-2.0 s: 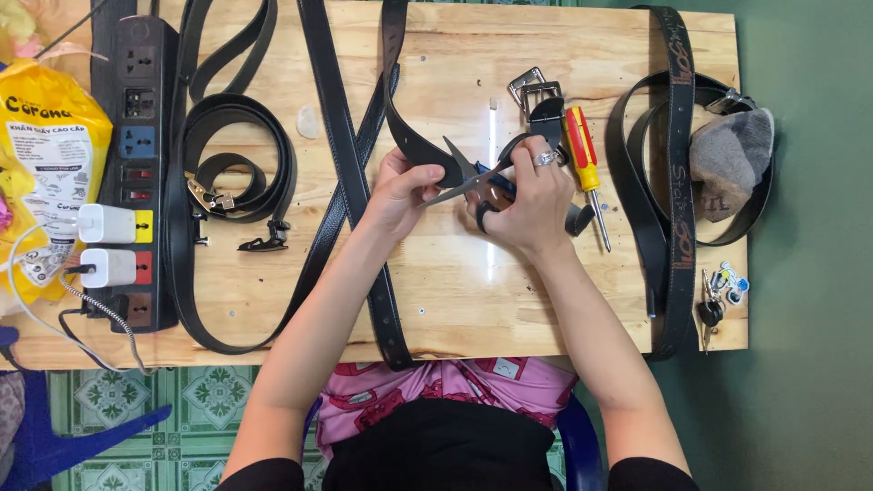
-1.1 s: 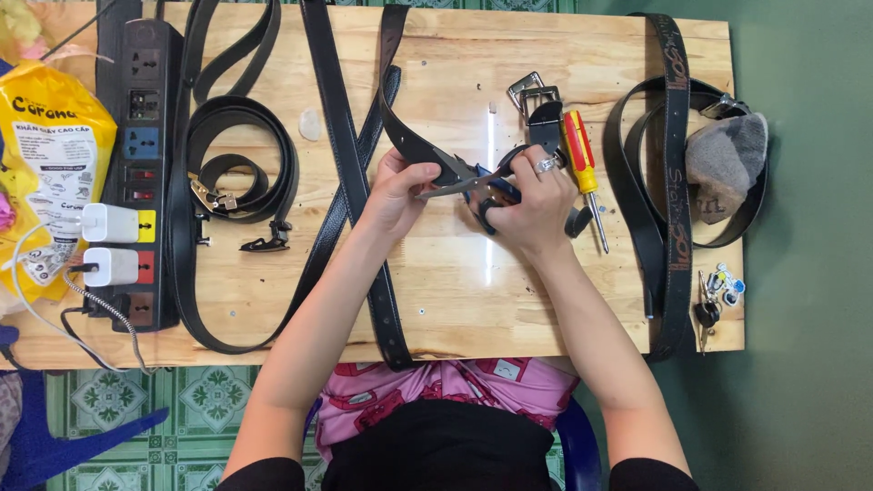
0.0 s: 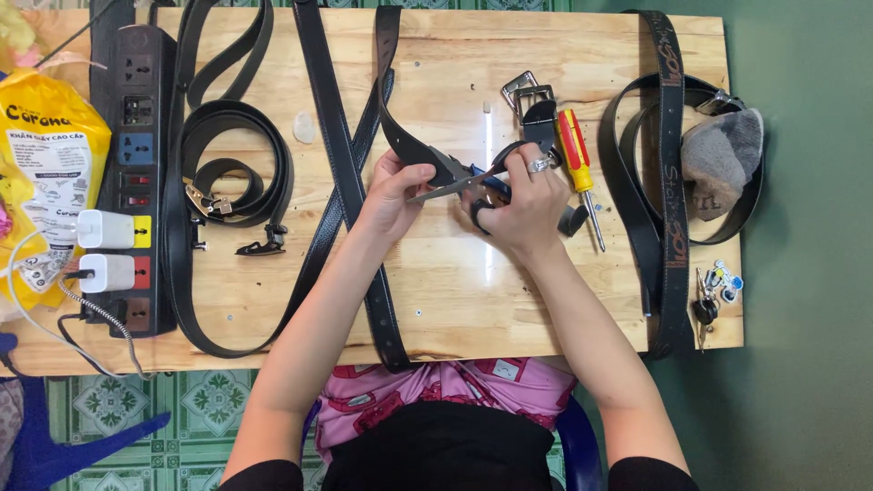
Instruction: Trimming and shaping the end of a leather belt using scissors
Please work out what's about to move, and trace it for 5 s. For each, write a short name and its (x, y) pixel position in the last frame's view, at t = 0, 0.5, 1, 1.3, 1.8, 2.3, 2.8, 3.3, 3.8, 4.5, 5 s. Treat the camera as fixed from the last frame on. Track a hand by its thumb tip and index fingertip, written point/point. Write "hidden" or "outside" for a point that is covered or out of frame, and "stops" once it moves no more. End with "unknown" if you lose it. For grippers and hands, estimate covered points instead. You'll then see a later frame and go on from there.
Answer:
black-handled scissors: (473, 180) (469, 178) (472, 178) (473, 178) (479, 178) (475, 178) (477, 178) (486, 167) (480, 165) stops
left hand: (434, 170)/(420, 159) (430, 166)/(413, 157) (427, 161)/(410, 155) (427, 159)/(408, 155) (431, 164)/(412, 157) (434, 167)/(419, 158) (432, 164)/(413, 157) (421, 148)/(414, 142) (427, 158)/(417, 155) (434, 163)/(424, 158) (436, 163)/(426, 158)
right hand: (481, 184)/(500, 177) (481, 175)/(501, 181) (485, 170)/(500, 185) (492, 169)/(502, 187) (473, 185)/(507, 172) (487, 173)/(505, 177) (486, 168)/(507, 182) (482, 173)/(518, 163) (472, 170)/(509, 166) (487, 164)/(513, 169) (473, 166)/(508, 172)

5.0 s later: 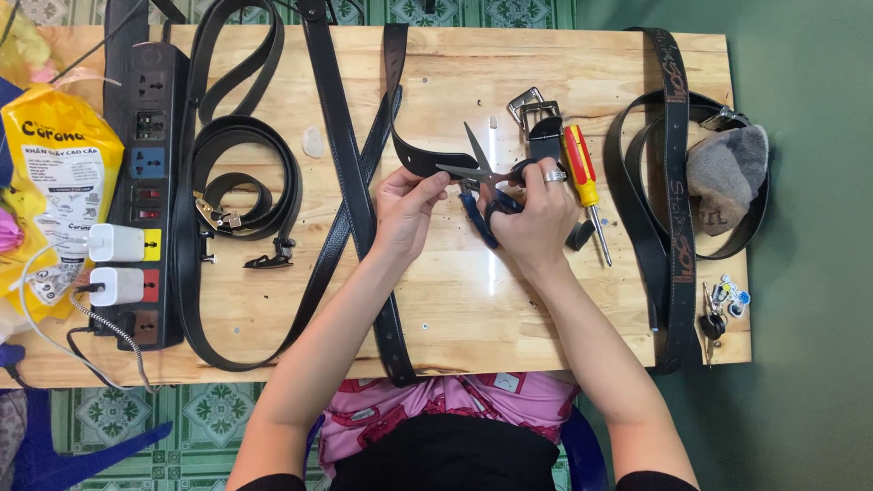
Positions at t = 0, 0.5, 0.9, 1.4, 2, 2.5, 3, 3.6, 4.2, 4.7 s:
black-handled scissors: (491, 177) (493, 174) (482, 178) (482, 175) (499, 169) (497, 168) (496, 170) (500, 163) (508, 166) (515, 165)
black leather belt with punched holes: (391, 112) (393, 113) (389, 115) (388, 116) (385, 117) (396, 116) (427, 99) stops
left hand: (444, 179)/(434, 174) (457, 181)/(444, 179) (464, 182)/(444, 171) (459, 177)/(438, 170) (459, 177)/(435, 174) (461, 181)/(438, 162) (468, 181)/(446, 160) (465, 187)/(444, 160) (450, 168)/(456, 136) (455, 181)/(451, 134)
right hand: (482, 182)/(517, 189) (480, 181)/(517, 187) (472, 192)/(505, 190) (487, 202)/(506, 198) (488, 183)/(514, 194) (480, 180)/(509, 195) (479, 182)/(507, 190) (489, 170)/(511, 183) (492, 173)/(518, 183) (495, 175)/(522, 189)

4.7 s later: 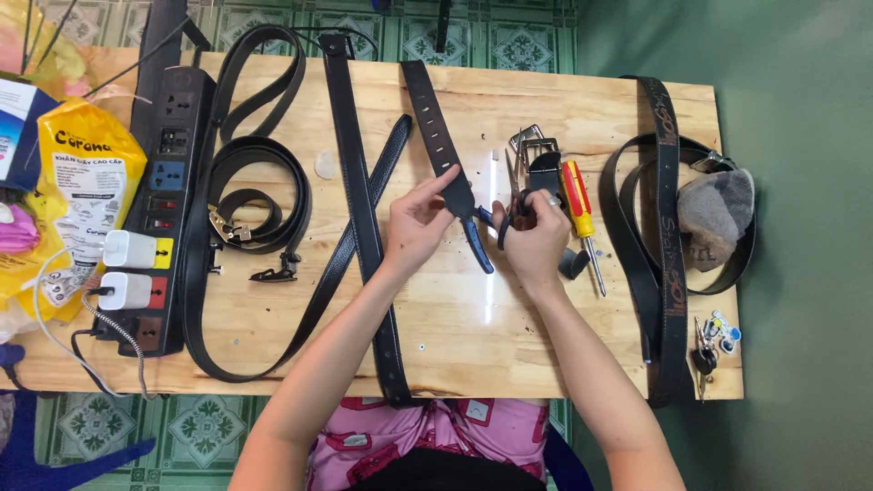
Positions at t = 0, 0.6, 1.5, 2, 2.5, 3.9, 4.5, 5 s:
black-handled scissors: (516, 195) (507, 195) (484, 208) (501, 220) (525, 227) (477, 215) (473, 214) (487, 211)
left hand: (458, 207)/(456, 163) (434, 188)/(436, 210) (450, 203)/(454, 203) (437, 196)/(450, 201) (438, 195)/(448, 208) (448, 206)/(455, 212) (440, 207)/(444, 213) (446, 206)/(457, 205)
right hand: (496, 203)/(522, 218) (489, 204)/(513, 218) (502, 214)/(514, 227) (479, 222)/(505, 238) (486, 221)/(515, 230) (492, 242)/(498, 232) (492, 243)/(498, 238) (492, 235)/(504, 229)

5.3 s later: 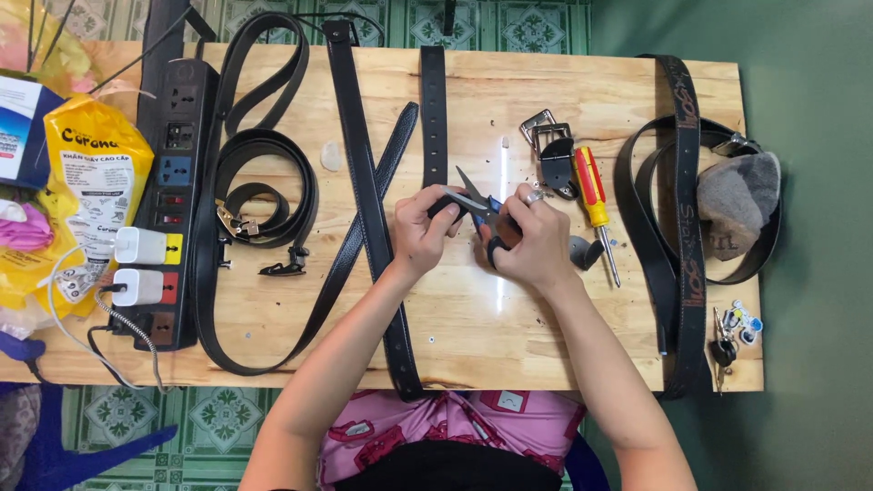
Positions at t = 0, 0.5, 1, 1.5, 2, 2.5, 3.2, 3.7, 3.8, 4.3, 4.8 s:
black-handled scissors: (487, 210) (487, 221) (500, 210) (489, 219) (504, 206) (486, 213) (486, 209) (517, 197) (505, 202) (498, 205) (498, 206)
black leather belt with punched holes: (435, 130) (447, 129) (444, 131) (446, 130) (431, 127) (410, 127) stops
left hand: (456, 202)/(467, 203) (466, 210)/(479, 220) (464, 206)/(474, 218) (470, 213)/(479, 221) (454, 190)/(461, 179) (436, 180)/(441, 160) (449, 192)/(449, 160) (464, 190)/(447, 157) (468, 192)/(452, 159) (474, 196)/(460, 160) (475, 197)/(461, 162)
right hand: (489, 232)/(505, 229) (475, 242)/(499, 232) (477, 237)/(507, 232) (473, 242)/(496, 229) (486, 219)/(508, 218) (486, 221)/(501, 219) (497, 233)/(495, 220) (501, 213)/(520, 209) (495, 218)/(514, 209) (495, 229)/(514, 209) (486, 228)/(514, 209)

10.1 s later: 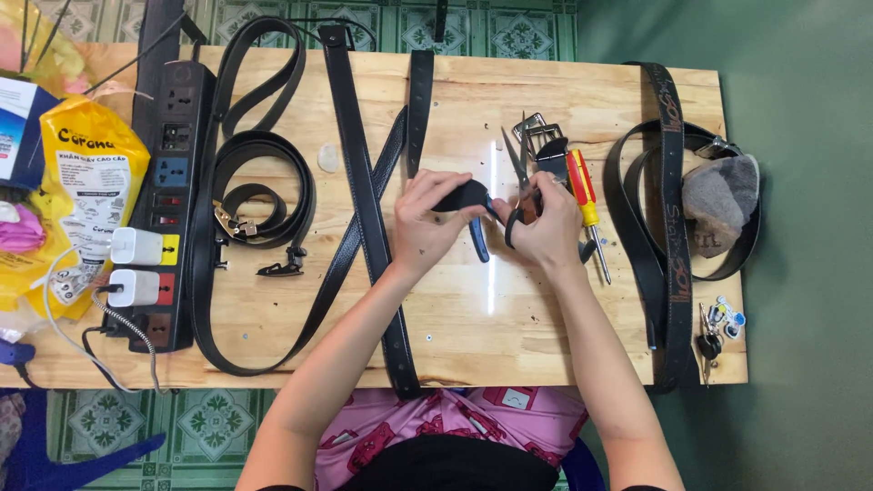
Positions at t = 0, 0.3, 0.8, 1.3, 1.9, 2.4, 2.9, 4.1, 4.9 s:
black-handled scissors: (525, 188) (490, 204) (491, 203) (500, 193) (492, 205) stops
left hand: (488, 205)/(471, 175) (474, 199)/(454, 165) (475, 193)/(455, 165) (475, 193)/(455, 166) (475, 200)/(453, 164) (474, 189)/(448, 162) (479, 202)/(456, 165) (471, 186)/(458, 161) (459, 178)/(446, 153)
right hand: (493, 207)/(525, 203) (475, 235)/(502, 201) (475, 232)/(505, 205) (473, 221)/(510, 198) (477, 233)/(503, 204) (474, 230)/(504, 204) (478, 229)/(505, 201) (481, 227)/(519, 211) (478, 228)/(518, 208)

